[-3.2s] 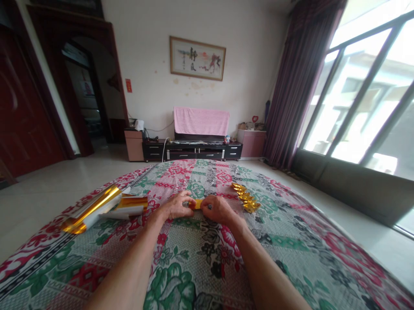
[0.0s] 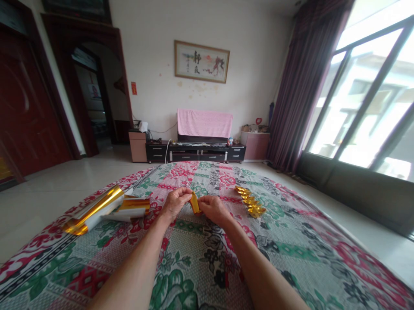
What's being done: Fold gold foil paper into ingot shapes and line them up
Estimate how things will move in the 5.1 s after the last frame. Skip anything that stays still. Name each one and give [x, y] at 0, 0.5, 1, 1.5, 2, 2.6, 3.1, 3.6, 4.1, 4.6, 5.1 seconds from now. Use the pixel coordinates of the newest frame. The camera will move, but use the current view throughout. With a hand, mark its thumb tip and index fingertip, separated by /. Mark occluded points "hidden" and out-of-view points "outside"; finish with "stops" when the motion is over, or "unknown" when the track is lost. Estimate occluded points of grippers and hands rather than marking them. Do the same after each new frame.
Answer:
small gold foil paper sheet: [195, 203] [194, 203] [194, 202] [194, 198] [194, 199] [194, 202] [194, 202] [194, 203] [194, 203] [196, 196] [197, 194]
left hand: [194, 195]/[192, 192] [193, 196]/[192, 193] [193, 196]/[192, 193] [198, 197]/[197, 196] [198, 197]/[197, 198] [197, 194]/[196, 197] [196, 193]/[196, 197] [195, 191]/[195, 195] [196, 191]/[194, 195] [197, 193]/[196, 197] [201, 195]/[198, 200]
right hand: [200, 205]/[193, 206] [199, 201]/[194, 208] [197, 206]/[195, 210] [197, 202]/[195, 203] [197, 202]/[195, 204] [197, 204]/[195, 207] [197, 202]/[196, 206] [197, 201]/[196, 207] [197, 201]/[194, 207] [200, 198]/[196, 202] [202, 196]/[198, 200]

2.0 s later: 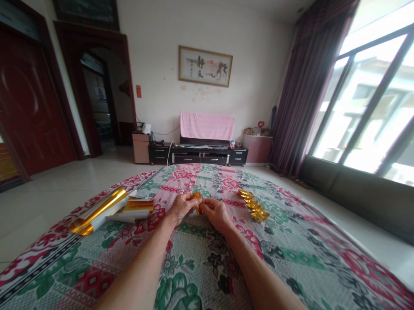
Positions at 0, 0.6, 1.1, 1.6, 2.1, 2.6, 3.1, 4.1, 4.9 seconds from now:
small gold foil paper sheet: [197, 201] [197, 205] [198, 205] [198, 206] [197, 206] [199, 199] [201, 196] [205, 196] [201, 197]
right hand: [201, 205]/[198, 207] [200, 207]/[199, 210] [201, 205]/[200, 209] [201, 204]/[199, 210] [201, 204]/[198, 210] [204, 201]/[199, 205] [206, 199]/[202, 202] [209, 197]/[206, 198] [205, 199]/[205, 194]

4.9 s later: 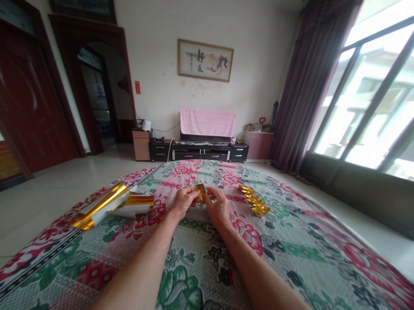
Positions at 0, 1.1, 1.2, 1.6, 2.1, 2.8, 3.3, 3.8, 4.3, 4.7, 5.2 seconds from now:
right hand: [205, 194]/[205, 190] [205, 197]/[199, 190] [207, 196]/[202, 189] [210, 194]/[208, 190] [205, 195]/[201, 187] [204, 197]/[198, 189] [205, 196]/[200, 192] [203, 197]/[196, 192] [203, 198]/[198, 195] [202, 196]/[198, 196] [203, 196]/[201, 197]

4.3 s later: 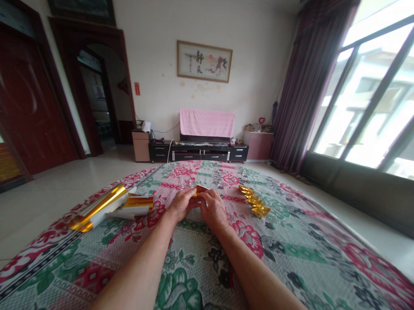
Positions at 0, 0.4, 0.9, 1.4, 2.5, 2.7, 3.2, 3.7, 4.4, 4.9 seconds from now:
right hand: [203, 199]/[197, 196] [201, 197]/[198, 197] [203, 197]/[201, 198] [204, 197]/[201, 199] [207, 197]/[204, 196] stops

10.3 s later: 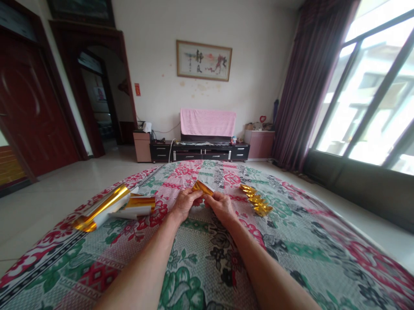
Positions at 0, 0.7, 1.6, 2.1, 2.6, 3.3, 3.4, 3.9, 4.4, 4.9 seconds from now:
small gold foil paper sheet: [203, 189] [203, 189] [205, 193] [204, 192] [206, 191] [206, 193] [205, 194] [204, 196] [206, 207] [209, 211]
left hand: [203, 191]/[202, 194] [202, 190]/[202, 193] [202, 191]/[203, 192] [202, 195]/[203, 192] [201, 194]/[202, 183] [204, 194]/[201, 183] [204, 193]/[201, 183] [202, 193]/[201, 189] [207, 205]/[209, 196] [208, 209]/[210, 195]
right hand: [205, 195]/[207, 204] [206, 195]/[206, 202] [213, 190]/[205, 196] [210, 196]/[204, 197] [206, 199]/[204, 193] [206, 198]/[205, 197] [207, 197]/[206, 196] [216, 189]/[210, 188] [212, 200]/[208, 194] [216, 204]/[207, 200]

